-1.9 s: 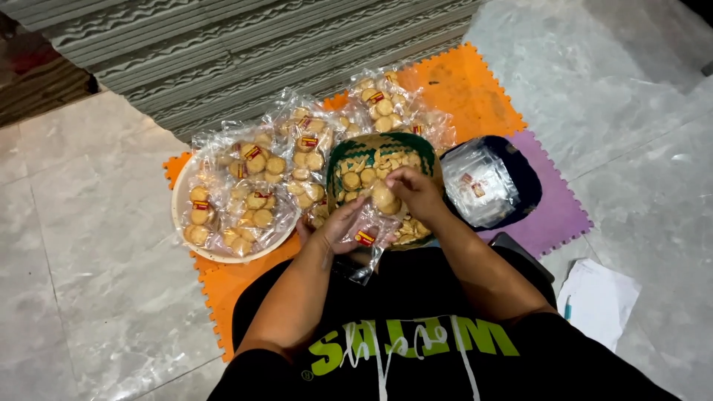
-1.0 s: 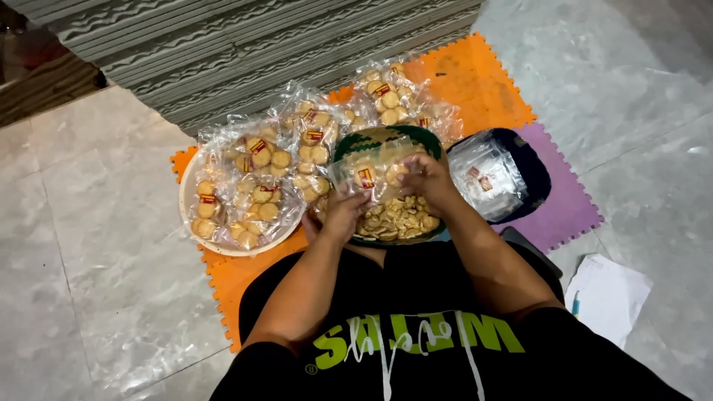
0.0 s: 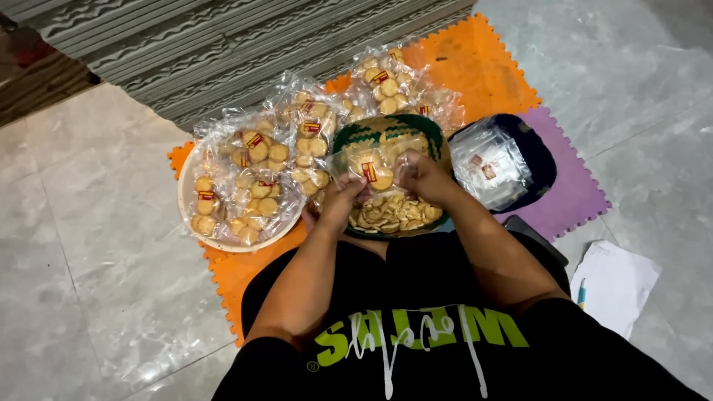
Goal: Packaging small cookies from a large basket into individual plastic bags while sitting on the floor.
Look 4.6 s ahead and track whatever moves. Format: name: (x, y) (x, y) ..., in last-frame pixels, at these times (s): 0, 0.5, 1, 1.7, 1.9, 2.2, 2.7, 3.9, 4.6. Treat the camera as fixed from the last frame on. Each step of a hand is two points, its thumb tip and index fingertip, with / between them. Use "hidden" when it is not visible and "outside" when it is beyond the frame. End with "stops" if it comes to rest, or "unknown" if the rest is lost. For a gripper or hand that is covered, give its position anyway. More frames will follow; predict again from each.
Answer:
clear plastic bag with red label: (377, 170) (374, 218) (379, 204) (340, 135) (344, 136) (334, 130) (340, 128) (351, 143) (369, 163)
left hand: (363, 179)/(361, 181) (378, 210)/(381, 198) (379, 214)/(379, 207) (310, 154)/(312, 154) (310, 161)/(309, 162) (307, 157)/(307, 158) (312, 151)/(316, 148) (321, 162)/(318, 159) (335, 170)/(328, 172)
right hand: (396, 182)/(395, 165) (394, 205)/(394, 200) (394, 183)/(401, 181) (416, 163)/(422, 156) (406, 189)/(415, 183) (416, 187)/(423, 188) (360, 174)/(371, 167) (432, 148)/(432, 147) (429, 138)/(439, 134)

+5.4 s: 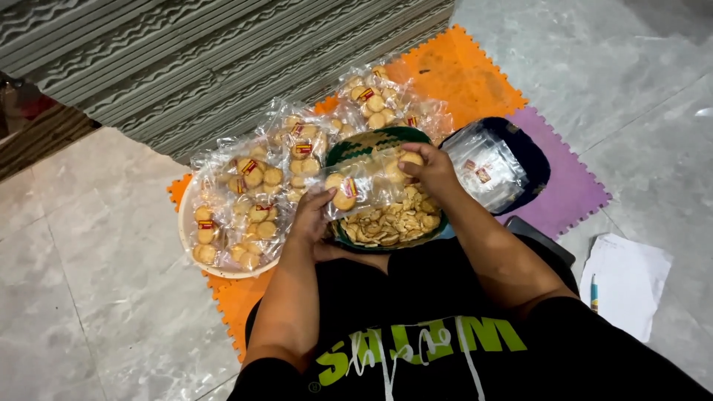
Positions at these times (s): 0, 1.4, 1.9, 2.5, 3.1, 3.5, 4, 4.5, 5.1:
right hand: (397, 167)/(403, 147) (401, 161)/(409, 148) (403, 161)/(411, 152) (402, 162)/(408, 153) (409, 155)/(414, 148) (401, 159)/(407, 153) (404, 155)/(413, 152) (408, 158)/(418, 147) (408, 158)/(415, 146)

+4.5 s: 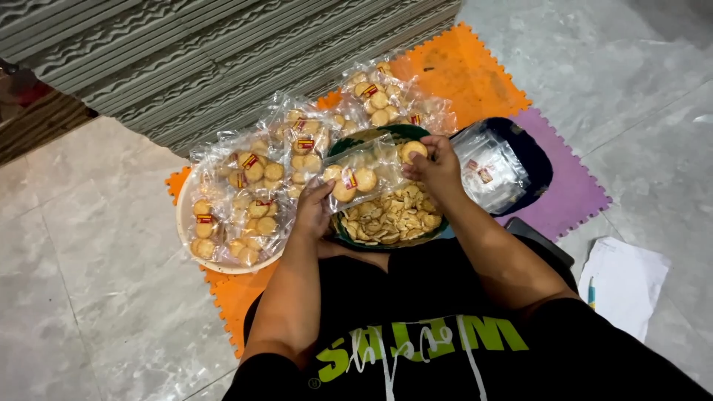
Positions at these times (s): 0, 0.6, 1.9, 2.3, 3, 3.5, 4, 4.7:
clear plastic bag with red label: (362, 173) (362, 169) (365, 173) (364, 170) (367, 179) (367, 182) (369, 215) (338, 177)
small stack of round cookies: (413, 153) (414, 153) (390, 170) (388, 167) (376, 177) hidden hidden hidden
left hand: (326, 185)/(325, 179) (330, 181)/(328, 177) (332, 180)/(329, 180) (332, 182)/(331, 179) (343, 187)/(341, 180) (349, 183)/(351, 174) (375, 216)/(378, 208) (330, 181)/(332, 175)
right hand: (414, 152)/(425, 141) (415, 153)/(423, 140) (396, 175)/(395, 155) (396, 177)/(404, 158) (396, 187)/(394, 170) (406, 188)/(394, 177) (378, 202)/(381, 198) (415, 210)/(415, 197)

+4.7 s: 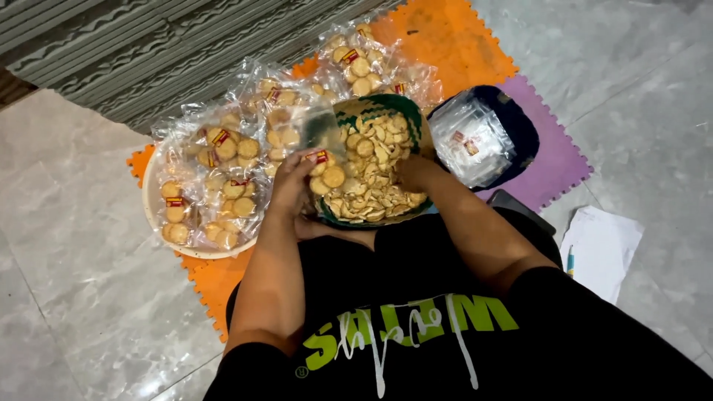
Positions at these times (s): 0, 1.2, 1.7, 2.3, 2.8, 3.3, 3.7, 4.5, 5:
clear plastic bag with red label: (320, 153) (317, 141) (322, 146) (319, 142) (320, 146) (332, 154) (350, 169) (357, 179) (358, 182)
small stack of round cookies: hidden hidden hidden hidden hidden (401, 124) (397, 120) (384, 129) (385, 138)
left hand: (312, 158)/(313, 151) (308, 151)/(310, 145) (314, 154)/(312, 145) (317, 155)/(312, 145) (317, 155)/(314, 147) (333, 167)/(327, 155) (353, 188)/(350, 171) (358, 196)/(359, 178) (359, 198)/(360, 180)
right hand: (401, 184)/(402, 171) (360, 198)/(354, 188) (365, 195)/(352, 186) (371, 194)/(364, 181) (361, 171)/(366, 169) (400, 121)/(398, 109) (392, 121)/(394, 105) (375, 148)/(374, 131) (376, 143)/(374, 133)

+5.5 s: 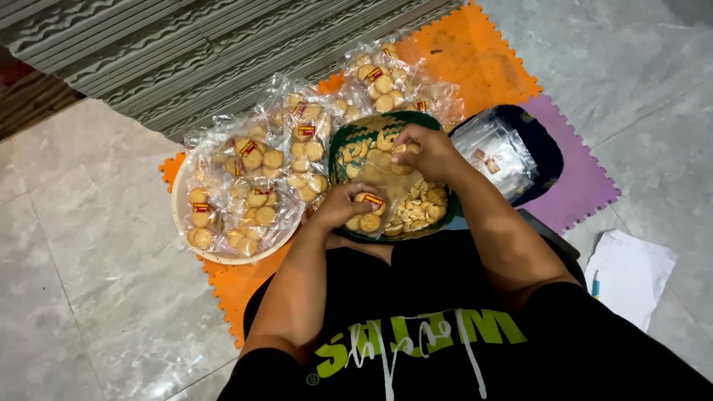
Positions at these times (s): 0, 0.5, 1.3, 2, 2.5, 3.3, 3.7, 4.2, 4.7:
clear plastic bag with red label: (374, 194) (374, 192) (375, 191) (374, 191) (374, 193) (373, 190) (376, 192) (384, 206) (404, 198)
small stack of round cookies: (403, 155) (399, 158) (385, 170) (383, 169) (381, 170) (377, 169) (379, 171) hidden hidden
left hand: (377, 210)/(379, 193) (377, 208)/(377, 191) (377, 209)/(377, 194) (377, 210)/(376, 193) (379, 213)/(380, 196) (379, 204)/(377, 188) (384, 209)/(381, 190) (392, 217)/(388, 201) (369, 232)/(362, 214)
right hand: (394, 163)/(398, 147) (393, 160)/(397, 146) (408, 158)/(404, 144) (401, 163)/(397, 150) (393, 158)/(393, 152) (388, 150)/(390, 154) (391, 169)/(392, 164) (399, 197)/(400, 183) (439, 179)/(440, 172)

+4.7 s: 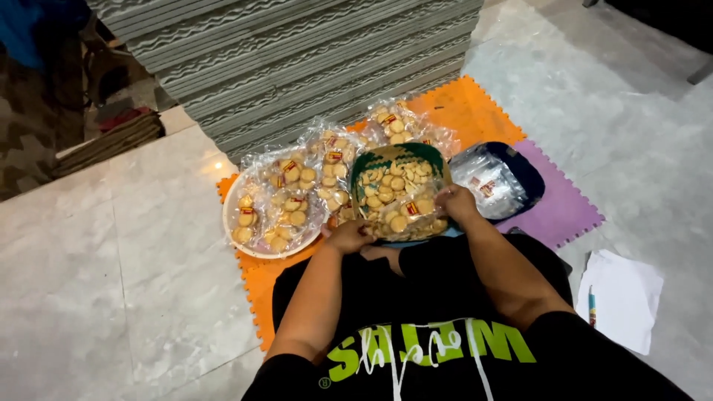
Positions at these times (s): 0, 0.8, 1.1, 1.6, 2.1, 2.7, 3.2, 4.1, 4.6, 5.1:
clear plastic bag with red label: (408, 213) (415, 214) (411, 228) (419, 204) (405, 206) (400, 244) (394, 228) (390, 237) (392, 238) (395, 241)
left hand: (376, 239)/(370, 227) (377, 251)/(373, 237) (381, 237)/(363, 234) (386, 262)/(366, 258) (359, 194)/(361, 200) (400, 205)/(404, 220) (379, 201)/(381, 202) (384, 199)/(386, 205) (379, 204)/(381, 212) (383, 207)/(383, 215)
right hand: (438, 199)/(439, 194) (444, 206)/(445, 200) (443, 219)/(442, 214) (442, 183)/(449, 185) (432, 183)/(434, 183) (406, 228)/(413, 226) (400, 200)/(403, 184) (401, 207)/(400, 207) (398, 210)/(398, 209) (396, 213)/(398, 211)

